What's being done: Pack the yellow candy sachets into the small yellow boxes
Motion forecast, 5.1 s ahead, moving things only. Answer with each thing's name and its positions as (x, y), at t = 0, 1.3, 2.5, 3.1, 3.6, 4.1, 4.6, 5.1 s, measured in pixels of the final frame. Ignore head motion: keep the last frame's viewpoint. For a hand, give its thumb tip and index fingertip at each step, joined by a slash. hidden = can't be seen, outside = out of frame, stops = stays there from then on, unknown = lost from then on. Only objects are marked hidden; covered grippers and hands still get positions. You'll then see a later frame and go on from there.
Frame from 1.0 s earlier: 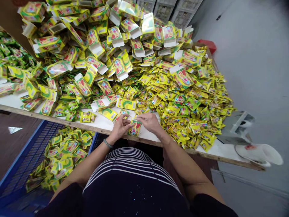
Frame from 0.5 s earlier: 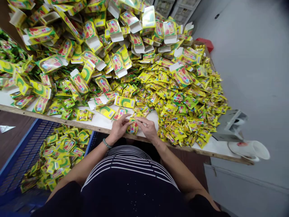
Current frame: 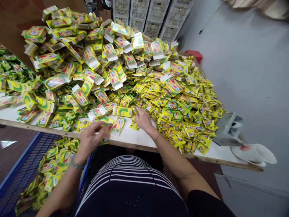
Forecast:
small yellow candy box: (122, 112) (122, 112) (122, 112) (123, 110) (125, 124) (129, 130) (131, 132) (131, 134)
bunch of yellow candy sachets: (135, 125) (136, 123) (132, 126) (136, 126) (140, 123) (141, 122) (141, 122) (133, 124)
left hand: (106, 129)/(106, 125) (123, 98)/(123, 97) (134, 134)/(131, 127) (126, 116)/(130, 107) (128, 125)/(123, 119) (131, 128)/(129, 125) (132, 131)/(130, 127) (138, 134)/(136, 127)
right hand: (137, 115)/(133, 109) (141, 121)/(141, 116) (130, 128)/(132, 123) (134, 129)/(133, 127) (136, 124)/(138, 122) (138, 121)/(138, 120) (138, 123)/(137, 123) (132, 123)/(133, 123)

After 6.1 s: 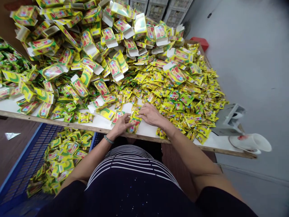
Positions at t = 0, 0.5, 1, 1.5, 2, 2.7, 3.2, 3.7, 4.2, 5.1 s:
bunch of yellow candy sachets: (136, 113) (136, 113) (133, 119) hidden hidden hidden hidden hidden hidden hidden
bunch of yellow and green candy sachets: hidden hidden hidden hidden hidden hidden hidden (173, 98) (160, 109) (136, 115)
left hand: (138, 124)/(134, 118) (137, 127)/(136, 121) (136, 123)/(133, 118) (133, 123)/(130, 117) (132, 123)/(129, 118) (133, 123)/(129, 116) (131, 122)/(130, 114) (85, 119)/(83, 116) (138, 114)/(133, 110) (135, 117)/(133, 114)
right hand: (137, 116)/(140, 120) (135, 116)/(141, 118) (133, 119)/(135, 122) (136, 120)/(135, 116) (133, 119)/(134, 116) (131, 116)/(132, 118) (128, 118)/(126, 117) (165, 99)/(165, 94) (161, 108)/(160, 105) (134, 114)/(136, 111)

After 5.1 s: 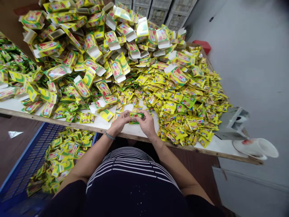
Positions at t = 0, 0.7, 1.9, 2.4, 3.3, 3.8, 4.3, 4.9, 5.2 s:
small yellow candy box: hidden (118, 118) (130, 125) (130, 125) (127, 123) (127, 123) (127, 123) (125, 124) (125, 125)
bunch of yellow and green candy sachets: (136, 116) (137, 119) (145, 119) (141, 118) (132, 114) (133, 114) hidden hidden hidden
left hand: (135, 118)/(133, 116) (122, 120)/(114, 116) (133, 127)/(130, 123) (135, 123)/(132, 121) (134, 123)/(132, 119) (134, 124)/(132, 119) (133, 123)/(132, 118) (129, 118)/(126, 114) (130, 118)/(123, 114)
right hand: (135, 116)/(136, 113) (134, 117)/(136, 116) (144, 118)/(145, 115) (139, 117)/(139, 115) (134, 114)/(134, 114) (132, 114)/(135, 114) (131, 117)/(130, 121) (128, 119)/(129, 120) (130, 116)/(128, 116)

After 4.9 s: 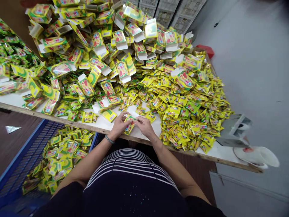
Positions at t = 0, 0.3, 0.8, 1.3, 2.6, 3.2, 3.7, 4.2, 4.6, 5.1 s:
small yellow candy box: (103, 104) (103, 104) (103, 104) (103, 104) (97, 120) (97, 117) (127, 129) (130, 122) (129, 123) (130, 124)
left hand: (134, 120)/(130, 115) (135, 120)/(128, 114) (136, 121)/(131, 115) (136, 121)/(131, 115) (93, 117)/(87, 115) (93, 115)/(81, 113) (129, 127)/(124, 117) (132, 116)/(127, 109) (133, 116)/(130, 115) (134, 118)/(132, 116)
right hand: (133, 120)/(133, 121) (135, 117)/(132, 117) (136, 118)/(135, 118) (138, 118)/(133, 116) (94, 106)/(95, 101) (110, 94)/(108, 87) (144, 108)/(143, 100) (147, 108)/(144, 106) (147, 110)/(145, 107) (144, 114)/(140, 113)

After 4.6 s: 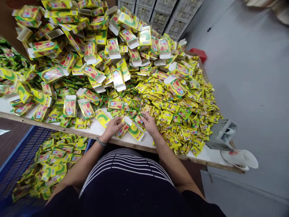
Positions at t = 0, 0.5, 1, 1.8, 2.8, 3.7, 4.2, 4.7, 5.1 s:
small yellow candy box: (123, 129) (124, 131) (122, 130) (124, 131) (128, 131) (124, 131) (123, 129) (123, 132) (124, 132)
bunch of yellow and green candy sachets: (140, 119) (137, 123) (139, 125) (131, 123) (138, 122) (128, 121) hidden hidden hidden
left hand: (127, 123)/(124, 121) (128, 125)/(127, 122) (125, 123)/(124, 121) (131, 128)/(130, 125) (131, 125)/(130, 125) (127, 126)/(125, 123) (124, 123)/(120, 116) (125, 124)/(122, 120) (126, 126)/(123, 119)
right hand: (141, 116)/(139, 113) (138, 121)/(134, 119) (137, 126)/(139, 121) (131, 123)/(129, 120) (135, 122)/(137, 122) (130, 121)/(130, 120) (129, 121)/(130, 118) (127, 125)/(126, 122) (127, 122)/(126, 123)

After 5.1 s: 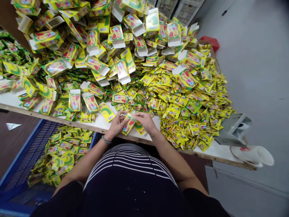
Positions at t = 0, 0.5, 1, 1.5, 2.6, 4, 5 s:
bunch of yellow and green candy sachets: hidden hidden hidden (149, 112) (143, 113) (144, 118) (150, 118)
left hand: (130, 119)/(127, 113) (129, 118)/(128, 113) (129, 118)/(128, 113) (91, 117)/(91, 116) (142, 113)/(138, 112) (145, 122)/(140, 114) (140, 125)/(138, 120)
right hand: (131, 116)/(131, 117) (132, 119)/(129, 119) (129, 120)/(126, 116) (148, 118)/(147, 112) (142, 112)/(140, 113) (142, 119)/(141, 116) (146, 116)/(145, 116)

